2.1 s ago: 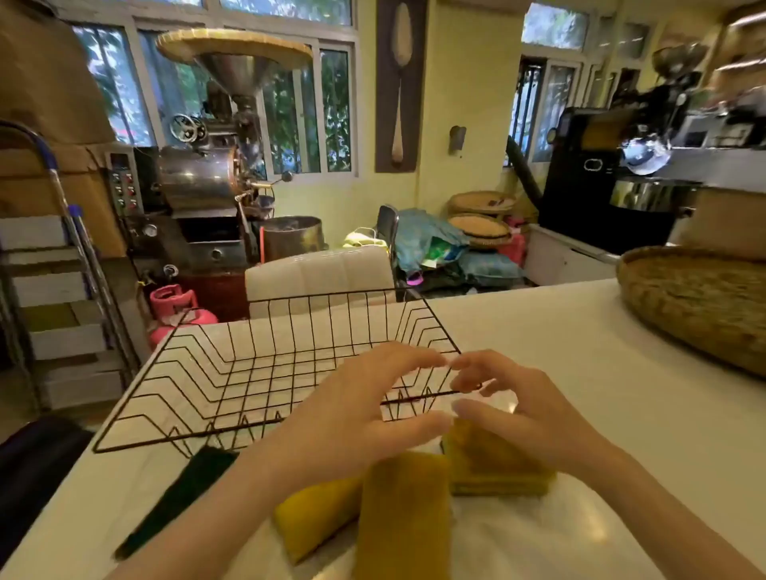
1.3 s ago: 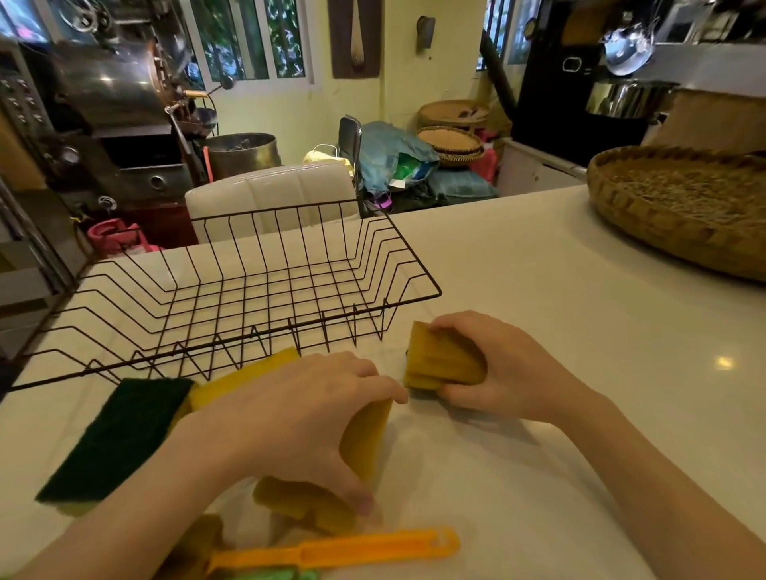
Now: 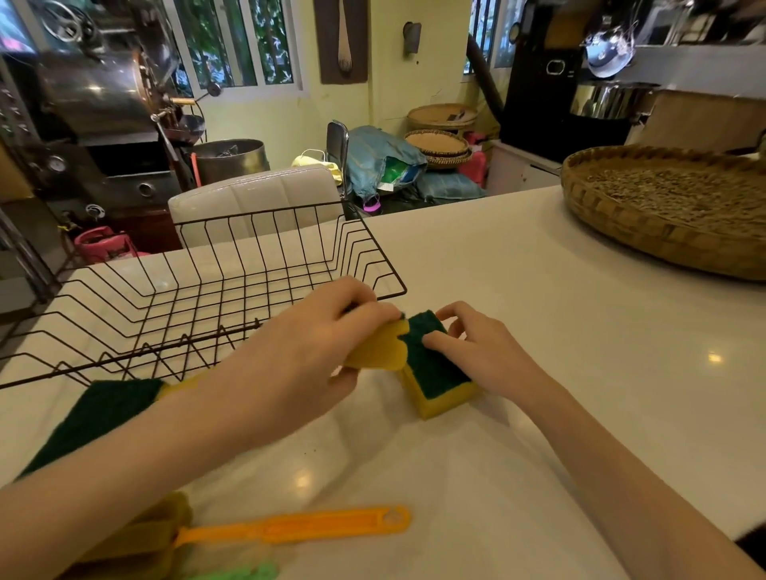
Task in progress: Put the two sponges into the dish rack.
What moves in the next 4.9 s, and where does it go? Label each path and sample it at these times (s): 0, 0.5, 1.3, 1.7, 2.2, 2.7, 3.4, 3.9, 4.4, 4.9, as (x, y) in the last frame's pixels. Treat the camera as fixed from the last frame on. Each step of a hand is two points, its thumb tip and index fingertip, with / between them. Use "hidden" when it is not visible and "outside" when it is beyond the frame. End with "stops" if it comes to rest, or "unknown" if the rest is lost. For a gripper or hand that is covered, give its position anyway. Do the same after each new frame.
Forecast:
yellow sponge with green scouring pad: (437, 365) (428, 365) (429, 390) (447, 377) (372, 244) (319, 223) (311, 249) (313, 262) (315, 264) (294, 267)
yellow sponge with green scouring pad: (377, 344) (360, 375) (360, 385) (367, 392) (282, 249) (269, 240) (270, 274) (269, 273) (269, 273) (258, 275)
left hand: (348, 390)/(395, 320) (380, 425)/(405, 359) (367, 418)/(373, 356) (380, 419)/(381, 354) (293, 274)/(303, 220) (269, 265)/(265, 224) (272, 285)/(277, 252) (272, 283)/(279, 251) (274, 280)/(281, 251) (222, 301)/(237, 240)
right hand: (417, 328)/(426, 312) (419, 328)/(428, 308) (425, 435)/(398, 359) (451, 405)/(408, 346) (376, 272)/(343, 218) (329, 257)/(315, 201) (314, 273)/(294, 229) (314, 278)/(291, 243) (309, 281)/(291, 251) (247, 291)/(221, 232)

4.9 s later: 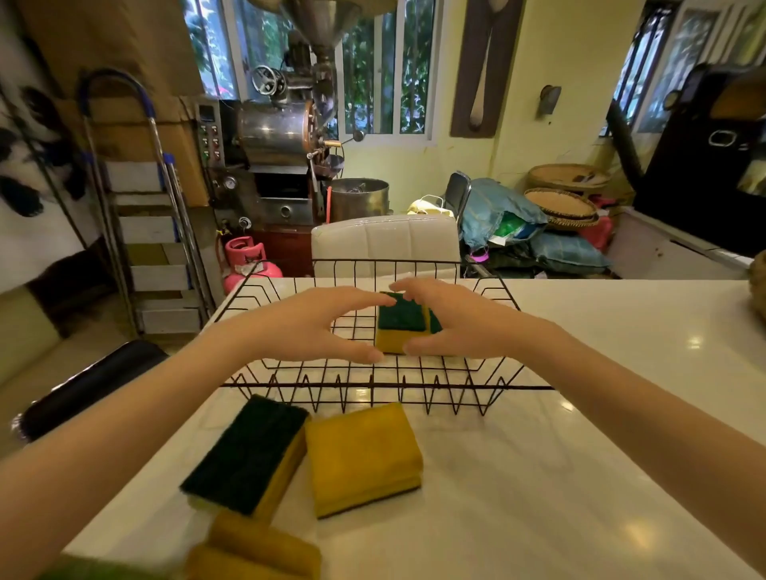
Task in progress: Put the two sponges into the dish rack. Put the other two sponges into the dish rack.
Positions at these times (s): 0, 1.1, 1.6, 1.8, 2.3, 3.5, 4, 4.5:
yellow sponge with dark green scouring pad: (364, 457) (351, 462) (371, 447) (395, 462) (406, 460) (417, 489) (419, 360) (377, 289)
yellow sponge with green scouring pad: (248, 458) (270, 444) (281, 445) (288, 446) (290, 458) (303, 475) (303, 346) (315, 304)
left hand: (384, 355)/(402, 295) (273, 494)/(301, 432) (282, 495)/(311, 429) (284, 495)/(318, 434) (295, 513)/(321, 436) (291, 531)/(342, 456) (274, 383)/(329, 316) (308, 327)/(325, 283)
right hand: (400, 346)/(384, 283) (347, 530)/(326, 447) (362, 493)/(347, 403) (396, 416)/(388, 427) (412, 421)/(408, 389) (418, 550)/(373, 464) (437, 399)/(401, 332) (376, 316)/(368, 255)

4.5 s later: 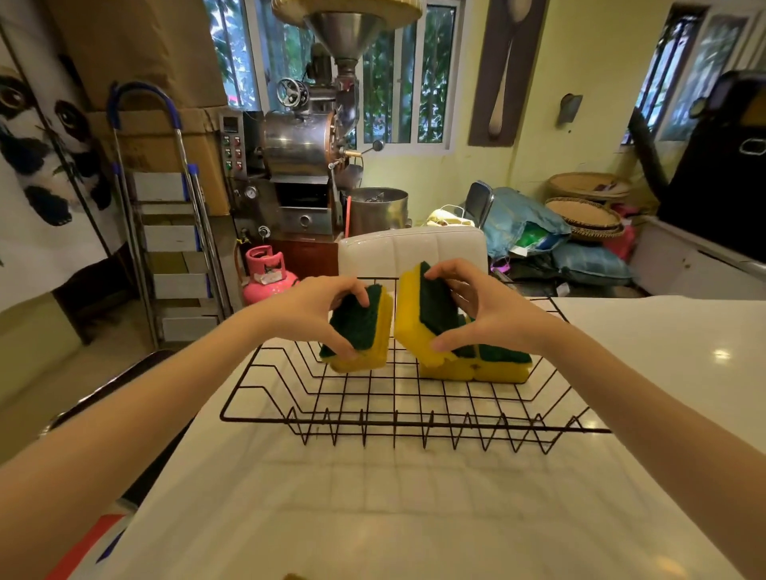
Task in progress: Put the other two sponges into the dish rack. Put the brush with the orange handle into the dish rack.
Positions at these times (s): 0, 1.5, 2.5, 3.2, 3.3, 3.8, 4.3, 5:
yellow sponge with dark green scouring pad: (426, 313) (388, 348) stops
yellow sponge with green scouring pad: (359, 328) (339, 351) (338, 334) stops
sponge brush with orange handle: outside outside outside outside outside outside (458, 421) (406, 390)
left hand: (356, 354)/(371, 306) (345, 362)/(358, 327) (377, 382)/(374, 313) outside outside outside (412, 441)/(423, 361) (373, 402)/(369, 362)
right hand: (431, 345)/(422, 278) (383, 368)/(367, 323) (342, 383)/(359, 291) outside outside outside (521, 439)/(501, 418) (441, 391)/(430, 381)

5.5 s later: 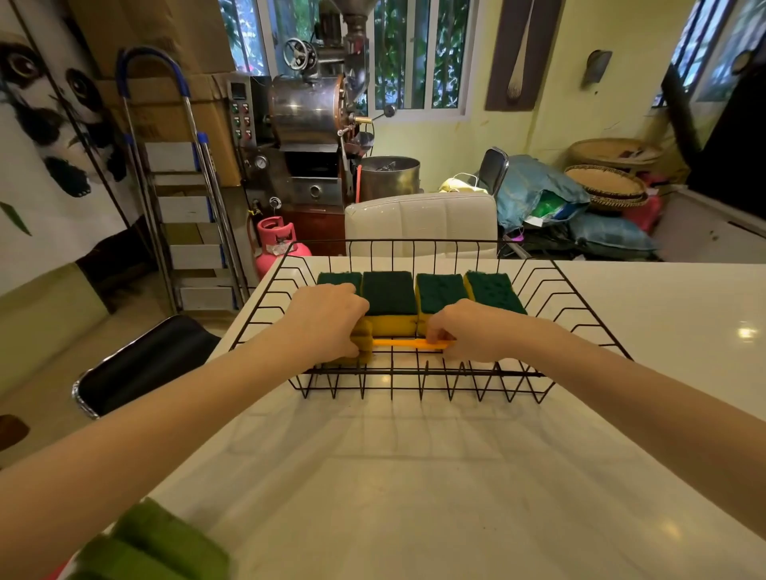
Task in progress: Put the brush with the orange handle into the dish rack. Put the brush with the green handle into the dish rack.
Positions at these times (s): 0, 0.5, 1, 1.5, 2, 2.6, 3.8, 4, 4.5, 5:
sponge brush with green handle: (153, 547) (153, 547) (153, 547) (153, 547) (285, 529) (386, 327) (472, 255) (445, 288) (443, 345) (440, 365)
left hand: (368, 343)/(364, 312) (350, 341)/(355, 301) (270, 458)/(273, 353) outside/(203, 497) outside/(216, 487) (333, 345)/(329, 279) (419, 292)/(435, 281) (392, 308)/(408, 298) (405, 348)/(432, 333) (433, 353)/(428, 368)
right hand: (439, 350)/(425, 338) (384, 347)/(359, 306) (250, 500)/(229, 380) outside/(185, 563) outside/(235, 548) (416, 332)/(389, 323) (461, 267)/(446, 270) (502, 266)/(484, 233) (497, 351)/(483, 322) (488, 371)/(479, 346)

